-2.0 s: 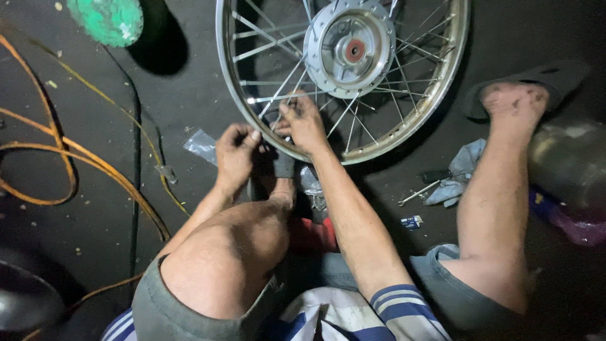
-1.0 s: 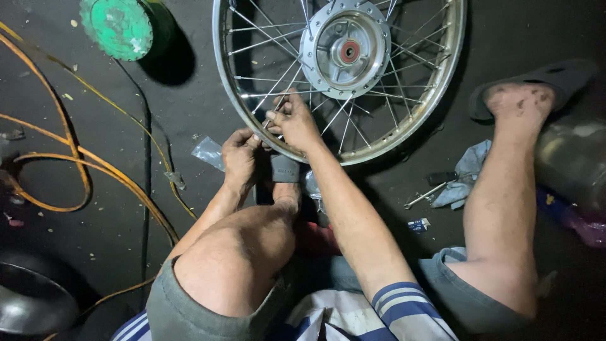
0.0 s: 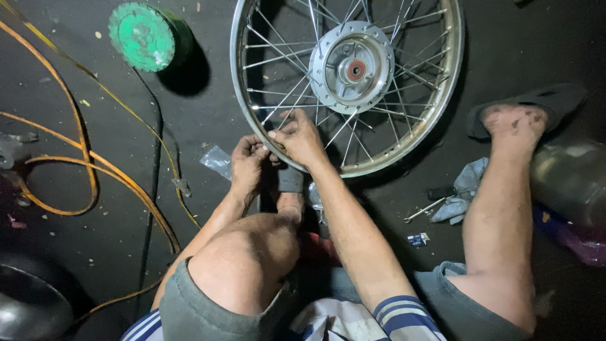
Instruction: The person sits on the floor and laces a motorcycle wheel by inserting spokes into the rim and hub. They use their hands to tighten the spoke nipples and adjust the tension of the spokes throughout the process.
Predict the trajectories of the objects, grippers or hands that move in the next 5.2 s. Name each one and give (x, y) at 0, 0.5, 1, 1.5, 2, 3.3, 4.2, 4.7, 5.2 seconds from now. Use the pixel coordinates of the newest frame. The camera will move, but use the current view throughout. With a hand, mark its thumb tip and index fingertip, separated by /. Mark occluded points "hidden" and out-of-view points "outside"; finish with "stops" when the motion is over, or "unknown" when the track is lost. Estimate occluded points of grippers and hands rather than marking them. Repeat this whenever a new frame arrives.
spoked motorcycle wheel: (348, 64) (349, 65) (349, 66) (350, 66) (349, 70) (345, 66) (346, 67) (338, 74) (338, 74)
left hand: (270, 143)/(267, 141) (270, 140)/(273, 149) (273, 144)/(273, 145) (269, 142)/(271, 145) (237, 42)/(239, 26) (301, 153)/(308, 140) (296, 149)/(294, 152) (252, 170)/(255, 167) (273, 158)/(269, 157)
right hand: (272, 136)/(282, 116) (273, 137)/(282, 114) (272, 135)/(280, 117) (272, 137)/(280, 118) (273, 137)/(282, 120) (327, 143)/(328, 142) (309, 147)/(308, 144) (287, 144)/(291, 144) (286, 140)/(291, 140)

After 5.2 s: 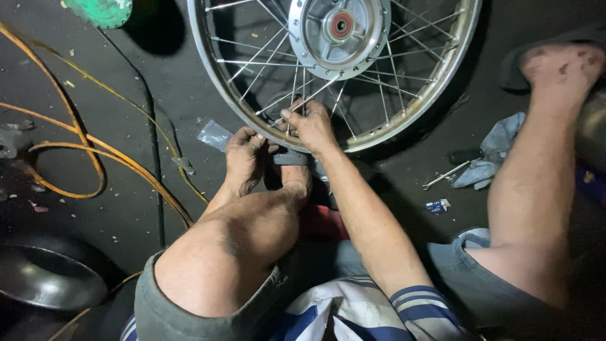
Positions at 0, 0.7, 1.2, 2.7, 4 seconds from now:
spoked motorcycle wheel: (337, 25) (335, 25) (337, 26) (333, 26) (373, 41)
left hand: (270, 132)/(266, 131) (270, 139)/(262, 134) (274, 121)/(275, 113) (274, 120)/(277, 100) (227, 16)/outside
right hand: (283, 110)/(289, 110) (278, 111)/(285, 111) (284, 117)/(290, 109) (291, 131)/(295, 113) (299, 115)/(304, 105)

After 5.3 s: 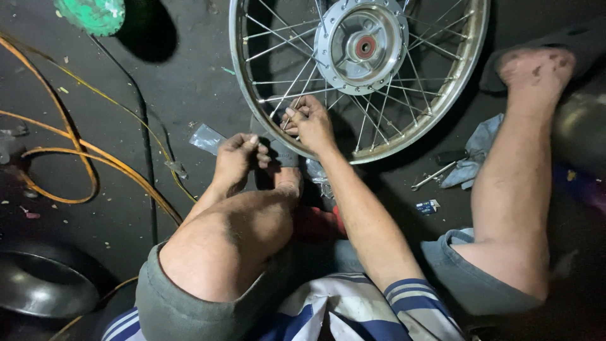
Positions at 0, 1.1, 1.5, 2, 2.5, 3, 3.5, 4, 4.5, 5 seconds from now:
left hand: (257, 139)/(259, 139) (278, 137)/(279, 136) (278, 134)/(279, 131) (284, 136)/(283, 141) (285, 137)/(283, 142) (283, 136)/(282, 138) (282, 134)/(282, 135) (281, 135)/(280, 135) (258, 116)/(249, 116) (279, 94)/(261, 82)
right hand: (289, 107)/(291, 107) (285, 112)/(290, 107) (281, 126)/(291, 110) (283, 127)/(290, 107) (281, 130)/(290, 103) (284, 123)/(298, 103) (288, 129)/(295, 101) (283, 127)/(294, 100) (336, 133)/(333, 121) (379, 130)/(378, 127)

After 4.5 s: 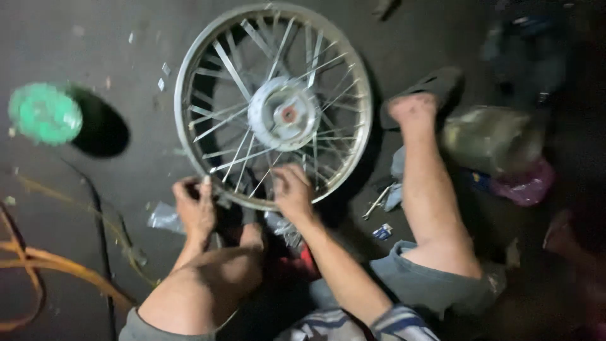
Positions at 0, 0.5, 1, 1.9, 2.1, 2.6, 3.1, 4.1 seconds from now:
left hand: (210, 179)/(202, 182) (226, 158)/(208, 151) (228, 162)/(203, 155) (234, 172)/(221, 155) (267, 170)/(267, 165) (282, 172)/(279, 173) (281, 172)/(276, 172) (162, 101)/(162, 90)
right hand: (281, 181)/(276, 171) (318, 172)/(317, 170) (329, 174)/(355, 176) (284, 162)/(290, 156) (278, 175)/(279, 173) (314, 165)/(324, 159) (334, 151)/(332, 151) (268, 186)/(273, 185)

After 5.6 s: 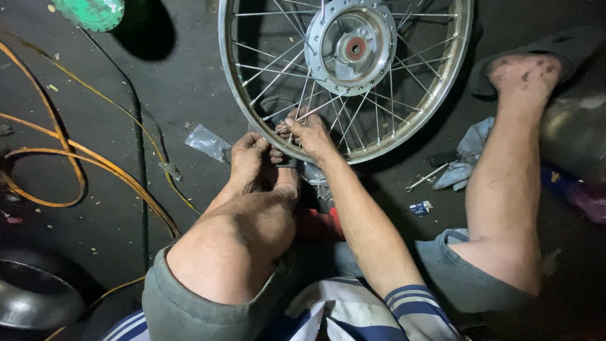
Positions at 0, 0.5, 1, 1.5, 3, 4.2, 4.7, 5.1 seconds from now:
spoked motorcycle wheel: (348, 45) (349, 45) (350, 48) (347, 48) (345, 55) (330, 28) (328, 24) (321, 25)
left hand: (275, 135)/(274, 140) (278, 137)/(276, 142) (281, 127)/(282, 122) (279, 124)/(284, 116) outside (265, 135)/(261, 131) (260, 137)/(260, 136) (259, 132)/(259, 138)
right hand: (290, 122)/(293, 119) (279, 132)/(292, 117) (299, 134)/(296, 121) (301, 131)/(298, 125) (314, 141)/(310, 139) (264, 107)/(264, 105) (261, 114)/(270, 107) (268, 123)/(270, 98)

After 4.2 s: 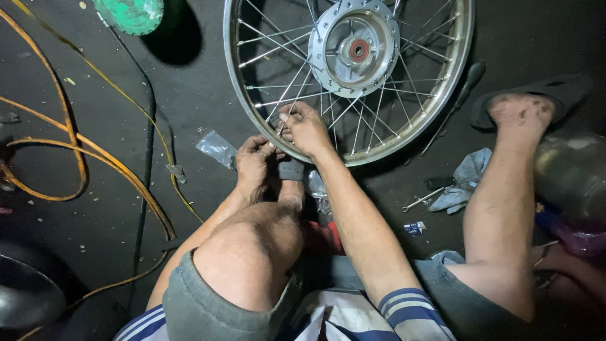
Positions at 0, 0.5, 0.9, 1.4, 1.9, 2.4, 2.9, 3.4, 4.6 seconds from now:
spoked motorcycle wheel: (352, 46) (351, 42) (344, 43) (346, 40) (337, 46) (362, 46) (355, 46) (350, 46) (332, 66)
left hand: (279, 141)/(275, 137) (274, 143)/(274, 142) (273, 139)/(272, 144) (272, 140)/(270, 147) (266, 139)/(266, 140) (254, 131)/(248, 127) (292, 122)/(298, 117) (293, 124)/(297, 118) (261, 112)/(260, 105)
right hand: (282, 115)/(281, 112) (279, 121)/(287, 115) (286, 131)/(288, 106) (290, 129)/(295, 107) (284, 137)/(295, 113) (298, 130)/(304, 101) (377, 140)/(380, 136) (332, 148)/(332, 131) outside

